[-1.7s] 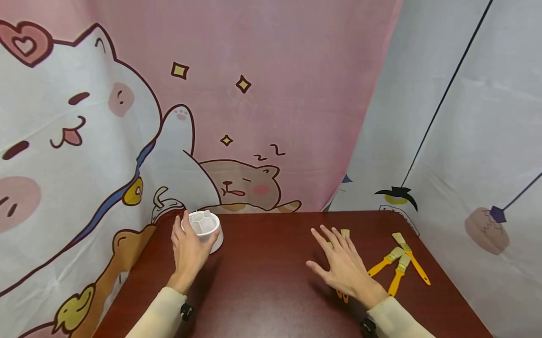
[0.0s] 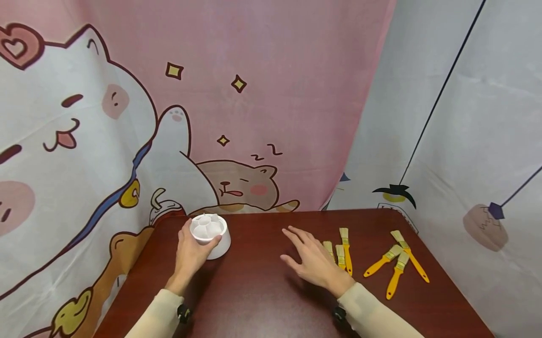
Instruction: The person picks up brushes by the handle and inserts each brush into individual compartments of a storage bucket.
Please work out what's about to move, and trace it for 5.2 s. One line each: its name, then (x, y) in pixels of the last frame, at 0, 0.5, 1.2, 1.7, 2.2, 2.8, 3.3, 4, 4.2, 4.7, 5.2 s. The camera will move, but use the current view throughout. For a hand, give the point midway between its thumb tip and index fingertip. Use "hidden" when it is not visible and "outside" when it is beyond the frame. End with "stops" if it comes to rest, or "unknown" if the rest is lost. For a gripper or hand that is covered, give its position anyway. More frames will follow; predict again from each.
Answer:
white compartment storage bucket: (210, 236) (217, 237) (221, 239) (224, 241) (228, 242) (232, 244) (237, 244) (248, 247) (251, 248) (262, 250) (272, 252)
left hand: (210, 229) (216, 230) (221, 232) (224, 234) (228, 236) (233, 237) (240, 237) (250, 240) (254, 241) (264, 243) (275, 245)
right hand: (288, 244) (279, 243) (267, 242) (261, 240) (252, 240) (253, 244) (259, 246) (271, 250) (275, 251) (287, 253) (297, 256)

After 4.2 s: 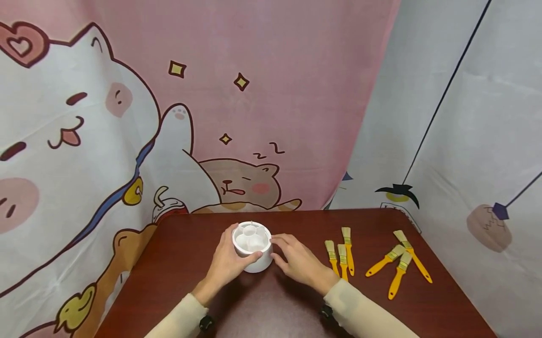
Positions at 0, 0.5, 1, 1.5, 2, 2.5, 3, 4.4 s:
white compartment storage bucket: (252, 246) (264, 249) (273, 251) stops
yellow-handled paintbrush: (335, 266) (335, 266) (335, 266) (335, 266) (335, 266) (335, 266) (335, 266) (323, 262)
left hand: (255, 239) (266, 241) (276, 244) (277, 243) (276, 242) (275, 242) stops
right hand: (277, 250) (288, 252) (299, 255) (299, 257) (302, 253) (312, 245) (326, 240) (339, 258)

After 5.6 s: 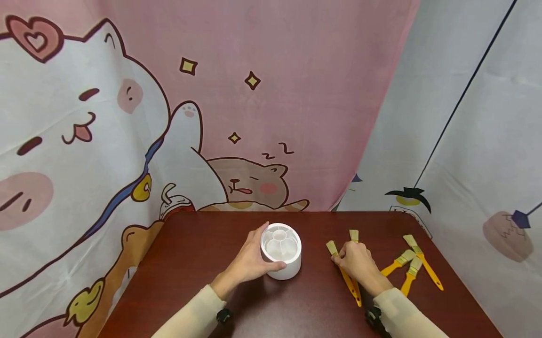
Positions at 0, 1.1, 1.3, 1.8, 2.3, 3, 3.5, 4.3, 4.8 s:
yellow-handled paintbrush: (341, 267) (332, 252) (330, 251) (323, 248) (317, 246) (303, 243) (290, 241) (284, 246) (284, 252)
right hand: (343, 261) (335, 244) (333, 242) (326, 240) (321, 240) (310, 241) (298, 240) (291, 246) (291, 251)

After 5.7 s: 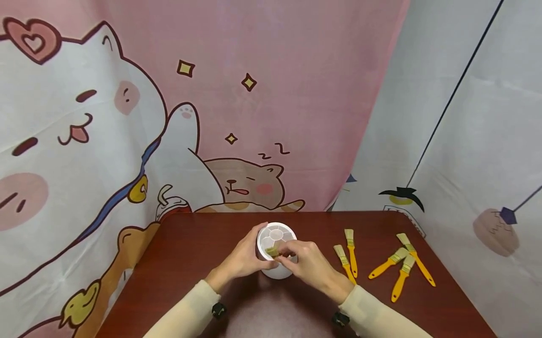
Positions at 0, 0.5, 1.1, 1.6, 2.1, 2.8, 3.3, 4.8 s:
right hand: (283, 259) (280, 261) (285, 258) (293, 253) (302, 248) (313, 245) (321, 241) (344, 241)

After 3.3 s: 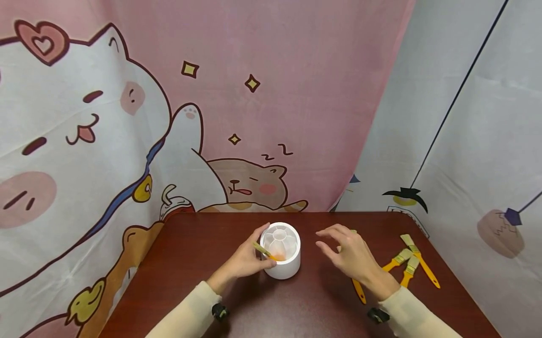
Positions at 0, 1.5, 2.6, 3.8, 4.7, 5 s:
yellow-handled paintbrush: (357, 286) (357, 286) (357, 286) (353, 269) stops
right hand: (324, 241) (347, 242) (354, 252) (354, 261) stops

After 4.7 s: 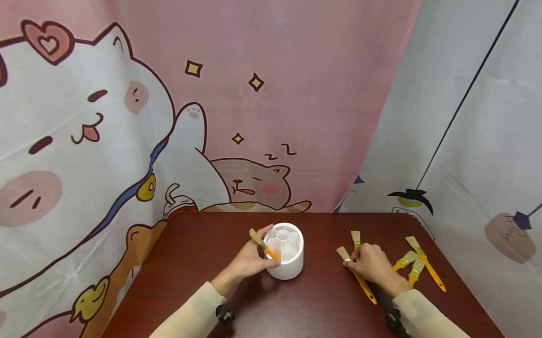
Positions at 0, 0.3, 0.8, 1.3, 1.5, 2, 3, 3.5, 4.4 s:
yellow-handled paintbrush: (357, 274) (357, 272) (357, 270) (357, 267) (355, 264) (350, 260) (335, 251) (328, 248) (313, 246)
right hand: (355, 266) (354, 264) (353, 263) (353, 261) (352, 258) (348, 255) (337, 247) (331, 243) (317, 243)

